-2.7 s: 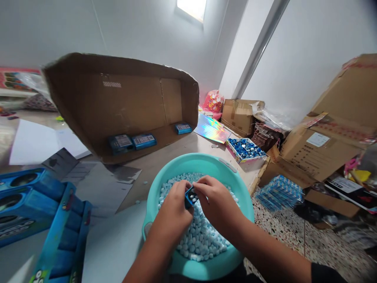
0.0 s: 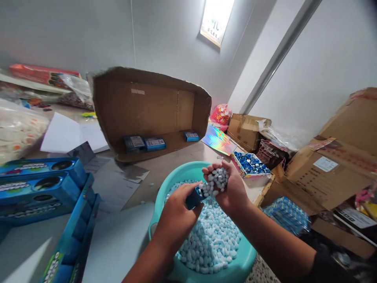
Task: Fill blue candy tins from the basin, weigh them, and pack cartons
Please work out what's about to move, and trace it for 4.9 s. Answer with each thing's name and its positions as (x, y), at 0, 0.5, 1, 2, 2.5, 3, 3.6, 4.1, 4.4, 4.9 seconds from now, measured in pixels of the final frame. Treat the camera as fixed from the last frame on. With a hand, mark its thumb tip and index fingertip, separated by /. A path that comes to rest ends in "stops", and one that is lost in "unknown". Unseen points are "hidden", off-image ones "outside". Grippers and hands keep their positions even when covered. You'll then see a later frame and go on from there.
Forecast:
blue candy tin: (196, 197) (196, 197) (192, 198) (191, 196) (189, 188) (194, 198) (197, 199) (193, 201) stops
handful of pale blue candies: (216, 180) (207, 188) hidden hidden hidden hidden hidden hidden hidden hidden
handful of pale blue candies: hidden hidden hidden hidden hidden hidden (222, 183) (201, 183) (201, 185) (200, 188)
left hand: (200, 202)/(204, 182) (200, 202)/(203, 184) (195, 202)/(201, 186) (196, 199)/(198, 184) (194, 192)/(189, 180) (195, 205)/(203, 187) (197, 208)/(199, 203) (196, 206)/(192, 191) (196, 207)/(193, 188) (196, 208)/(198, 184)
right hand: (220, 160)/(216, 167) (212, 161)/(199, 167) (205, 189)/(200, 189) (200, 196)/(193, 192) (193, 251)/(194, 214) (194, 239)/(190, 229) (212, 176)/(212, 183) (200, 168)/(200, 171) (201, 171)/(200, 174) (202, 172)/(204, 182)

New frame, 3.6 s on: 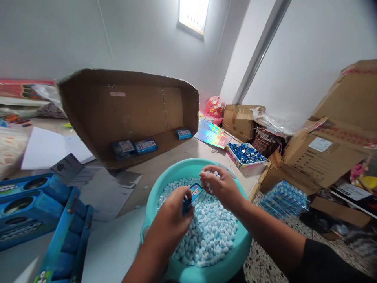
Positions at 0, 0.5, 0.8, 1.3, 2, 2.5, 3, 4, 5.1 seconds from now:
blue candy tin: (192, 197) (188, 200) (187, 200) (187, 201) (186, 201) (182, 198) (178, 194) (180, 193) (119, 242)
handful of pale blue candies: (211, 179) (190, 182) (189, 184) (187, 188) hidden hidden hidden hidden hidden
left hand: (190, 207)/(191, 202) (189, 205)/(183, 190) (189, 205)/(184, 187) (189, 207)/(189, 183) (189, 206)/(191, 189) (188, 203)/(188, 186) (188, 197)/(176, 187) (186, 194)/(178, 188) unknown
right hand: (200, 174)/(202, 180) (187, 167)/(188, 170) (188, 170)/(188, 173) (188, 172)/(191, 181) (197, 166)/(182, 179) (189, 176)/(174, 172) (188, 181)/(184, 182) (204, 173)/(197, 156) (204, 239)/(200, 236)

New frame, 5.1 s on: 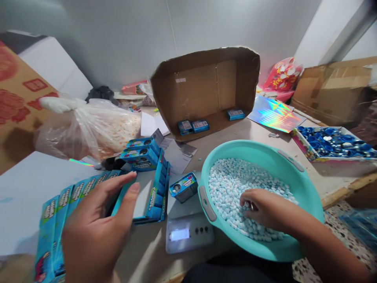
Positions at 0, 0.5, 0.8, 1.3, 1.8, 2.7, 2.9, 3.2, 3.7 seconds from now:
blue candy tin: (184, 188) (184, 188) (184, 188) (184, 188) (186, 182) (200, 161) (204, 165) (205, 164) (203, 167)
right hand: (247, 214)/(243, 210) (248, 203)/(249, 209) (249, 203)/(250, 208) (249, 200)/(249, 206) (247, 198)/(248, 203) (248, 196)/(248, 200) stops

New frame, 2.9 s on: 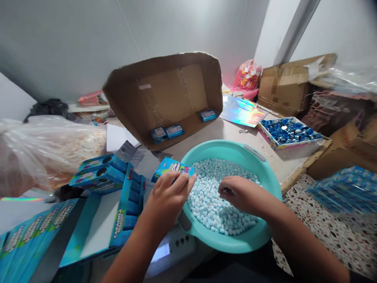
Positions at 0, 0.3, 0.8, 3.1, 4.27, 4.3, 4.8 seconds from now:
blue candy tin: (174, 173) (174, 172) (171, 176) (142, 208) stops
left hand: (185, 189)/(196, 177) (187, 190)/(195, 179) (185, 192)/(196, 182) (111, 228)/(115, 206) unknown
right hand: (222, 194)/(223, 198) (222, 194)/(222, 198) (223, 194)/(223, 198) (222, 197)/(221, 199) (167, 191)/(160, 192) (175, 192)/(169, 190) (199, 194)/(202, 198)

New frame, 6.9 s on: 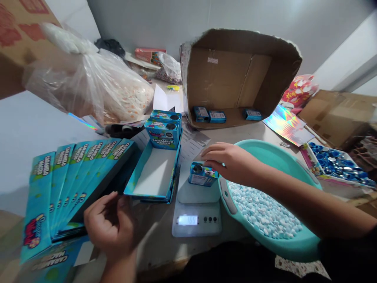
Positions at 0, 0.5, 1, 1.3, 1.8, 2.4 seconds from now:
blue candy tin: (203, 174) (203, 174) (203, 174) (203, 174) (208, 172) (166, 151)
left hand: (127, 198)/(113, 192) (126, 196)/(112, 194) (121, 194)/(110, 194) (127, 212)/(117, 213) (223, 174)/(215, 161) (173, 149)/(173, 146)
right hand: (206, 161)/(200, 164) (249, 197)/(243, 190) (251, 191)/(249, 192) (252, 190)/(251, 190) (256, 191)/(251, 190) (257, 186)/(249, 179)

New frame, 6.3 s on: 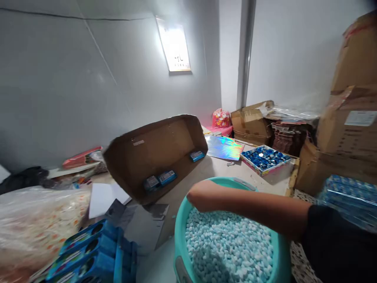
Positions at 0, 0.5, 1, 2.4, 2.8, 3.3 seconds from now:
blue candy tin: (167, 178) (176, 196) (194, 234) (204, 212) (201, 209) (213, 219)
handful of pale blue candies: hidden hidden hidden hidden (229, 219) (229, 196)

